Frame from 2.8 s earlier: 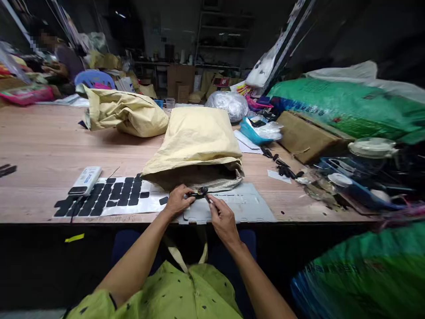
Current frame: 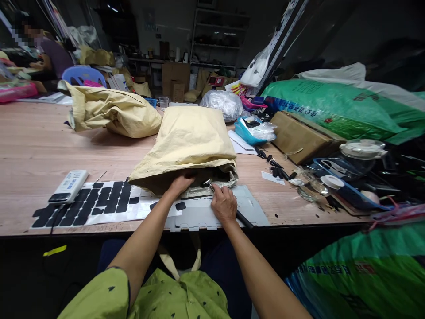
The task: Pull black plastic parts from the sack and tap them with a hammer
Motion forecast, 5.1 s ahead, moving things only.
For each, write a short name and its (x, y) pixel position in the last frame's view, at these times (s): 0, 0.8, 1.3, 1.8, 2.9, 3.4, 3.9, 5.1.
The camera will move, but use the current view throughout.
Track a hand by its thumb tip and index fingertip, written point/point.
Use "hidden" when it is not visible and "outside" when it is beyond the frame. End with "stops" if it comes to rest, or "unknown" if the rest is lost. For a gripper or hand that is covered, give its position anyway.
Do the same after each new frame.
small hammer with black handle: (215, 191) (198, 207) (197, 205) (208, 195) (213, 190) (213, 190) (213, 190) (201, 207)
right hand: (217, 193)/(213, 185) (202, 209)/(196, 199) (201, 208)/(194, 198) (211, 200)/(206, 190) (214, 193)/(211, 186) (215, 193)/(211, 185) (214, 193)/(211, 185) (205, 211)/(199, 201)

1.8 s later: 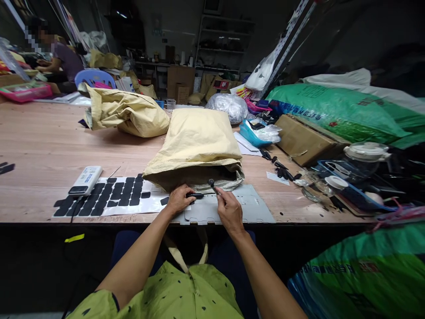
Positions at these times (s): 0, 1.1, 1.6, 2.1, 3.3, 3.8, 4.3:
small hammer with black handle: (216, 191) (220, 188) (221, 188) (220, 188) (210, 202) (212, 199) (223, 190)
left hand: (194, 198)/(195, 194) (198, 237)/(198, 231) unknown
right hand: (219, 196)/(214, 187) (222, 191)/(218, 184) (222, 191)/(218, 183) (221, 191)/(218, 183) (214, 206)/(208, 197) (215, 204)/(209, 194) (226, 192)/(220, 185)

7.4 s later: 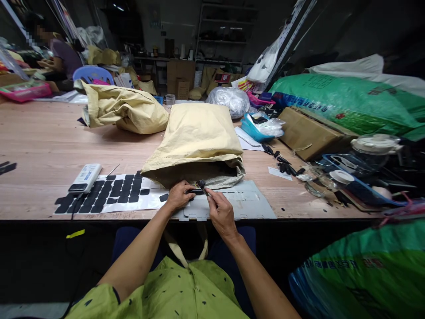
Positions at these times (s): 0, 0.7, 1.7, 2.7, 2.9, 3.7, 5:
small hammer with black handle: (207, 194) (213, 195) (221, 186) (220, 184) (220, 184) (209, 195) (223, 185)
left hand: (193, 194)/(197, 189) (193, 194)/(196, 189) (189, 236)/(194, 231) unknown
right hand: (210, 198)/(204, 188) (216, 198)/(210, 189) (222, 186)/(218, 180) (222, 186)/(219, 179) (222, 186)/(219, 179) (213, 198)/(207, 188) (224, 186)/(221, 179)

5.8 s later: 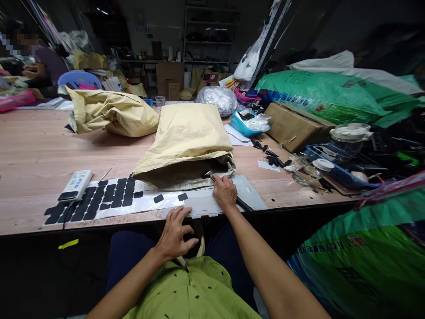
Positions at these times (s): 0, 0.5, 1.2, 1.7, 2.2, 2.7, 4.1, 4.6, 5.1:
small hammer with black handle: (215, 181) (216, 181) (216, 181) (214, 185) (201, 202) (211, 197) (215, 183) stops
left hand: (195, 237)/(194, 232) (211, 156)/(209, 155) (191, 191)/(192, 188) (192, 199)/(193, 194) (192, 198)/(193, 194) (193, 199)/(193, 194) (198, 211)/(198, 208) unknown
right hand: (217, 182)/(213, 176) (218, 183)/(214, 176) (217, 183)/(214, 176) (217, 188)/(212, 180) (206, 203)/(199, 196) (214, 199)/(207, 191) (217, 185)/(213, 178) stops

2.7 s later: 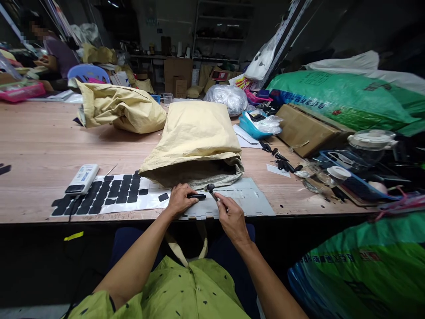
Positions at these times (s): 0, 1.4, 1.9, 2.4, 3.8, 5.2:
small hammer with black handle: (216, 198) (220, 184) (221, 184) (220, 184) (211, 194) (221, 185)
left hand: (197, 199)/(197, 194) (202, 213)/(202, 209) unknown
right hand: (219, 201)/(212, 192) (222, 187)/(219, 179) (223, 186)/(219, 179) (222, 186)/(219, 179) (214, 198)/(208, 189) (223, 187)/(220, 181)

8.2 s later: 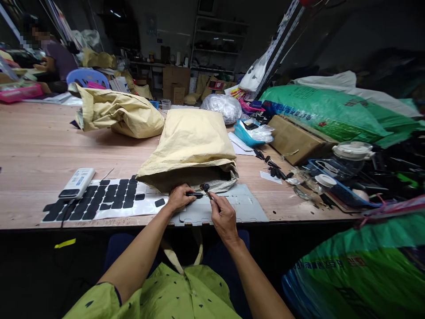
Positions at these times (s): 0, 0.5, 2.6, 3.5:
small hammer with black handle: (211, 198) (219, 188) (216, 190) (212, 202)
left hand: (195, 197)/(196, 193) (196, 196)/(197, 194) (203, 171)/(201, 169) (194, 204)/(194, 199)
right hand: (213, 201)/(208, 192) (221, 190)/(216, 183) (218, 192)/(214, 185) (214, 204)/(209, 195)

